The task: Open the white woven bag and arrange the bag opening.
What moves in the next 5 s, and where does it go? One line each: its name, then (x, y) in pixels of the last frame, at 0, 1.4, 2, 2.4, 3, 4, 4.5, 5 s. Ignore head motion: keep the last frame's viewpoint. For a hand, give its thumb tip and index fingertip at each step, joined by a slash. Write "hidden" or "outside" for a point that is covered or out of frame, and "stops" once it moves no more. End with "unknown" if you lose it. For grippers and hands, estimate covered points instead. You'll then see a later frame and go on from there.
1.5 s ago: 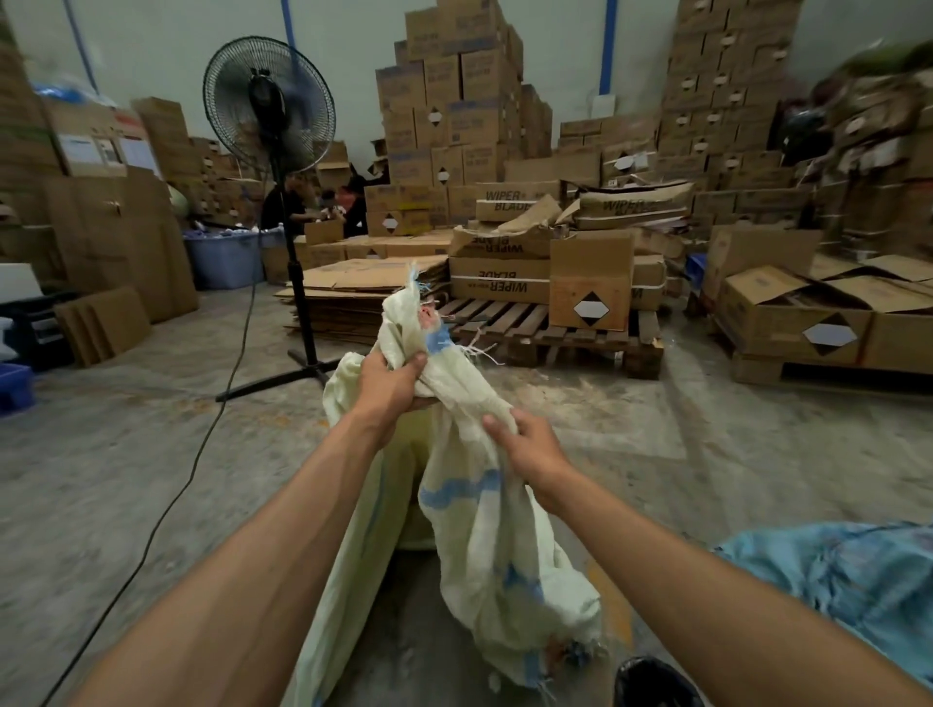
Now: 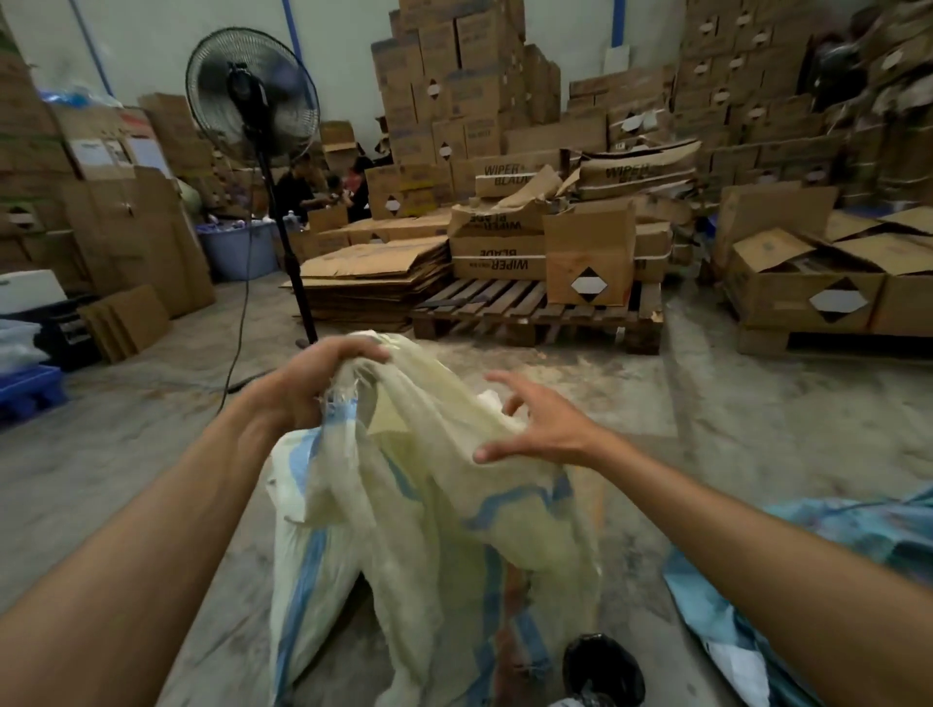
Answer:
white woven bag with blue and red stripes: (430, 518) (408, 551) (375, 520) (357, 521) (387, 548) (422, 525) (426, 522) (425, 514)
left hand: (396, 360)/(402, 372) (390, 426)/(381, 442) (307, 313)/(351, 340) (309, 354)/(334, 344) (308, 507)/(330, 445) (309, 409)/(323, 385) (334, 362)/(347, 377) (275, 406)/(266, 409)
right hand: (471, 451)/(483, 377) (515, 403)/(503, 402) (379, 512)/(419, 407) (405, 463)/(405, 468) (530, 377)/(544, 377) (551, 361)/(540, 367) (587, 384)/(578, 372) (544, 372)/(541, 375)

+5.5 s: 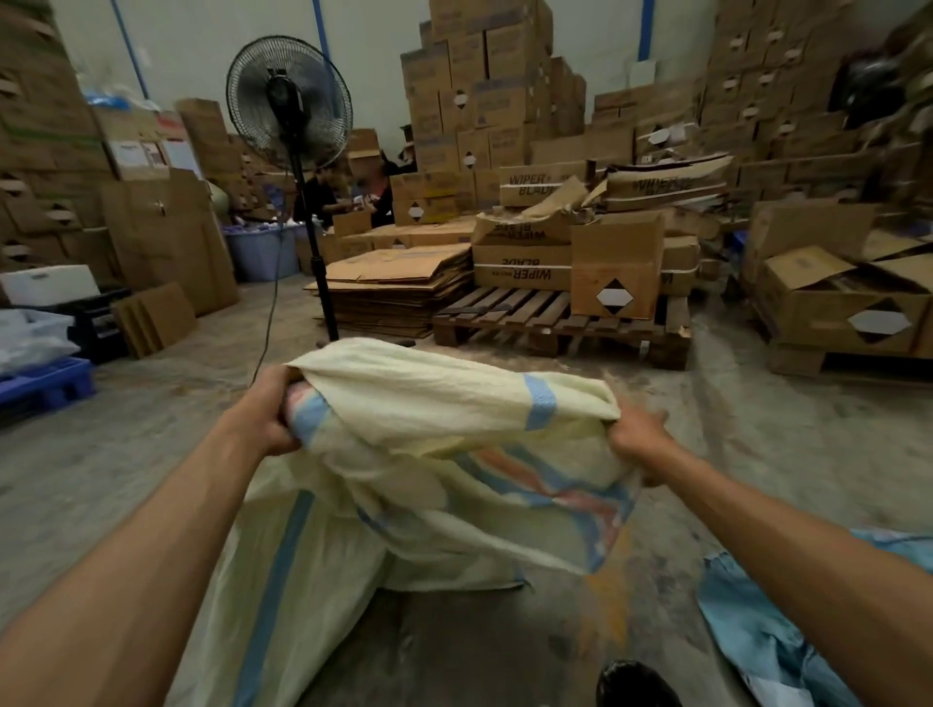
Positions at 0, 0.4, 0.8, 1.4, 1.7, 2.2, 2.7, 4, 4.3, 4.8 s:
white woven bag with blue and red stripes: (415, 481) (420, 491) (431, 499) (438, 487) (458, 485) (479, 491) (480, 503) (495, 520) (486, 526) (495, 531)
left hand: (322, 373)/(339, 378) (317, 364)/(352, 369) (316, 388)/(330, 381) (306, 419)/(319, 414) (306, 430)/(327, 440) (354, 412)/(349, 390) (329, 412)/(337, 410) (340, 404)/(334, 400) (302, 376)/(327, 391) (358, 482)/(343, 448)
right hand: (600, 423)/(594, 405) (584, 385)/(568, 393) (621, 437)/(608, 392) (606, 410)/(590, 409) (694, 398)/(673, 395) (687, 410)/(669, 408) (626, 472)/(617, 411) (668, 423)/(648, 422) (640, 409)/(649, 415) (686, 416)/(678, 410)

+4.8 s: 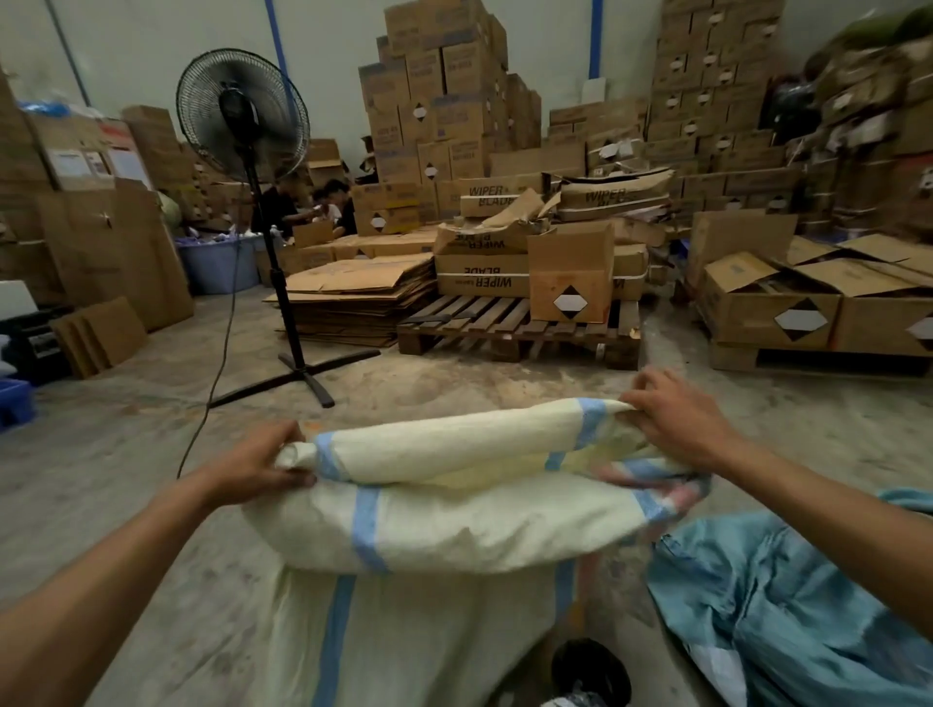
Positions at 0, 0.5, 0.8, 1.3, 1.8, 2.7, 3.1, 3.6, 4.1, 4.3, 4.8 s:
white woven bag with blue and red stripes: (452, 525) (477, 519) (422, 488) (442, 519) (477, 496) (446, 497) (448, 479) (426, 479) (417, 449) (395, 439) (446, 444)
left hand: (318, 487)/(303, 455) (318, 416)/(325, 413) (291, 370)/(304, 375) (283, 474)/(312, 431) (310, 428)/(330, 415) (315, 400)/(296, 391) (269, 418)/(261, 415) (271, 405)/(282, 412) (245, 421)/(234, 402) (245, 412)/(233, 409) (301, 396)/(326, 391)
right hand: (622, 408)/(615, 404) (630, 405)/(628, 397) (578, 450)/(571, 388) (617, 405)/(606, 398) (635, 392)/(623, 393) (577, 439)/(553, 400) (588, 385)/(560, 376) (627, 361)/(609, 354) (555, 374)/(541, 324) (527, 435)/(500, 396) (592, 385)/(574, 372)

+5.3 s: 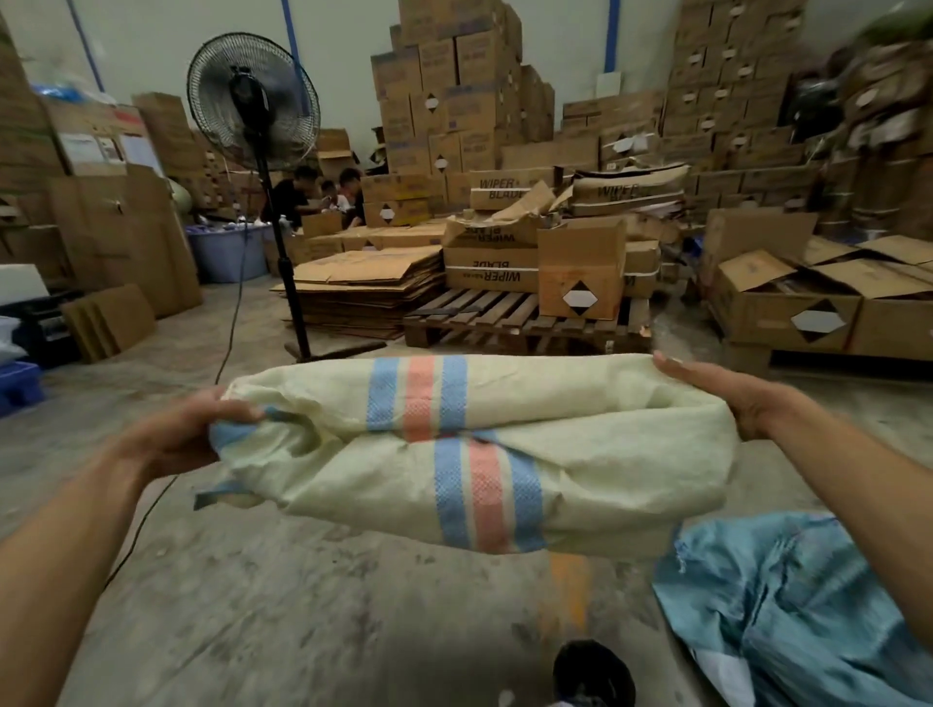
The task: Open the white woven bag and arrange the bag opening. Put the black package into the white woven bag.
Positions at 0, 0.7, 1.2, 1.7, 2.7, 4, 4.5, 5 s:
white woven bag with blue and red stripes: (474, 449) (506, 503) (488, 521) (488, 556) (495, 564) stops
left hand: (272, 419)/(297, 397) (385, 433)/(384, 438) (357, 439)/(371, 451) (388, 484)/(398, 516) (490, 574)/(487, 558) (466, 563)/(453, 498) (544, 534)/(545, 533) outside
right hand: (646, 361)/(632, 386) (559, 442)/(558, 400) (579, 554)/(592, 535) (460, 494)/(471, 505) (499, 533)/(497, 515) (563, 570)/(555, 526) (608, 521)/(590, 520) outside

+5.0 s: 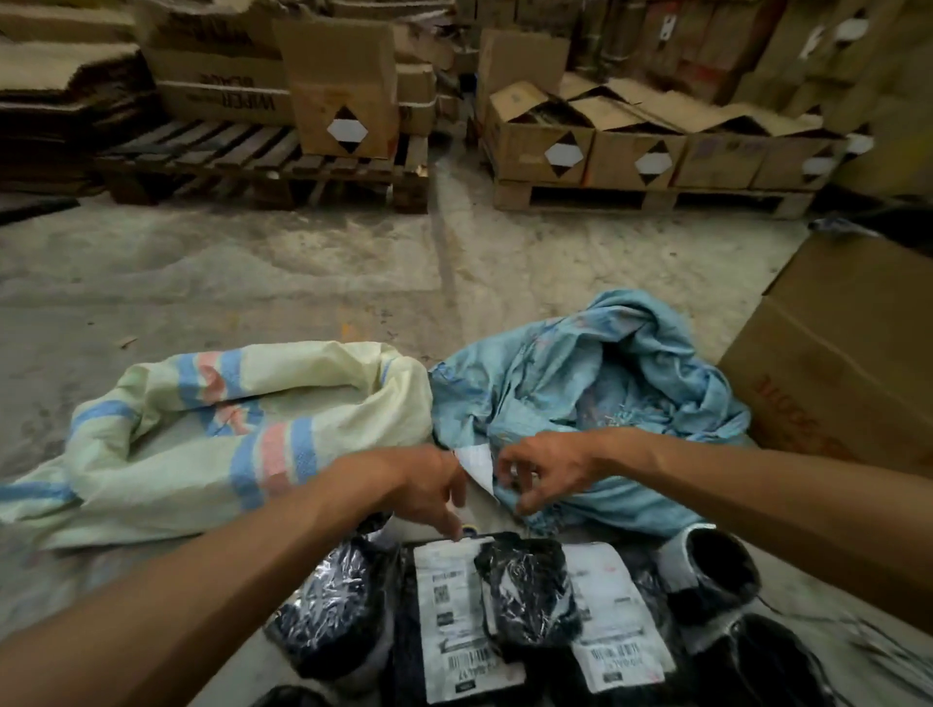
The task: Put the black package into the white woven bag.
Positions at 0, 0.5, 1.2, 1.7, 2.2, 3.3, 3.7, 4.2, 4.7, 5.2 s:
flat black package with white label: (455, 624) (455, 624) (455, 624) (455, 624) (461, 628) (318, 317) (191, 323) (201, 401) (197, 446) (218, 433)
flat black package with white label: (615, 620) (615, 620) (615, 620) (615, 620) (599, 625) (483, 346) (334, 320) (328, 406) (334, 422) (322, 419)
small black plastic-wrapped package: (528, 593) (522, 592) (739, 554) (727, 548) stops
left hand: (461, 529)/(465, 498) (446, 603)/(471, 521) (468, 628)/(475, 523) (469, 626)/(477, 537) (474, 635)/(475, 549) (325, 307)/(322, 255) (204, 312)/(193, 259) (219, 389)/(233, 349) (228, 425)/(246, 379) (246, 406)/(237, 377)
right hand: (518, 510)/(507, 482) (543, 600)/(537, 552) (765, 551)/(726, 512) (640, 535)/(636, 517) (612, 634)/(555, 537) (479, 343)/(490, 302) (325, 322)/(346, 282) (310, 403)/(305, 382) (296, 406)/(310, 354) (295, 421)/(297, 381)

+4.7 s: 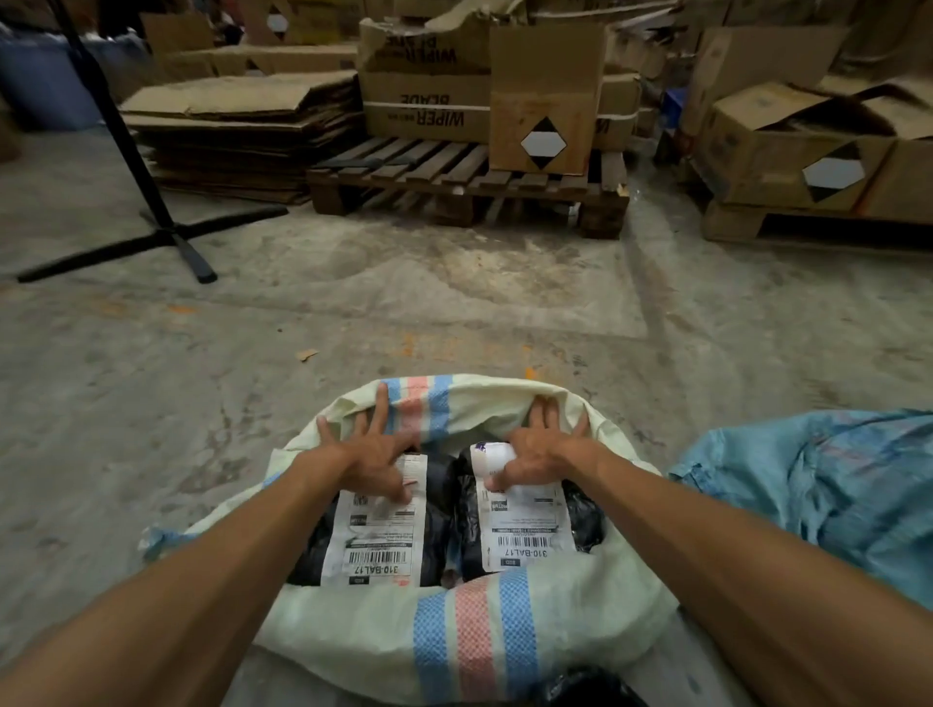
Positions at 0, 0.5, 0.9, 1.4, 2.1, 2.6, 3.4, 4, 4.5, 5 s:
flat black package with white label: (372, 525) (398, 515) (381, 547) stops
small shiny black wrapped package: outside outside outside outside outside outside (455, 502) (459, 484) stops
cylindrical black package with white label: (583, 691) (583, 691) (583, 691) (583, 691) (583, 691) (609, 696) (619, 488) (561, 500) (577, 482) (639, 508)
left hand: (404, 494)/(428, 432) (426, 471)/(418, 429) (467, 463)/(451, 455) (530, 671)/(497, 672) outside outside (469, 571)/(447, 437) (475, 528)/(441, 436) stops
right hand: (485, 485)/(501, 410) (483, 508)/(487, 447) (536, 489)/(530, 428) (646, 705)/(592, 606) outside outside (607, 477)/(628, 451) (524, 501)/(560, 447) (540, 464)/(598, 424) (595, 509)/(647, 443)

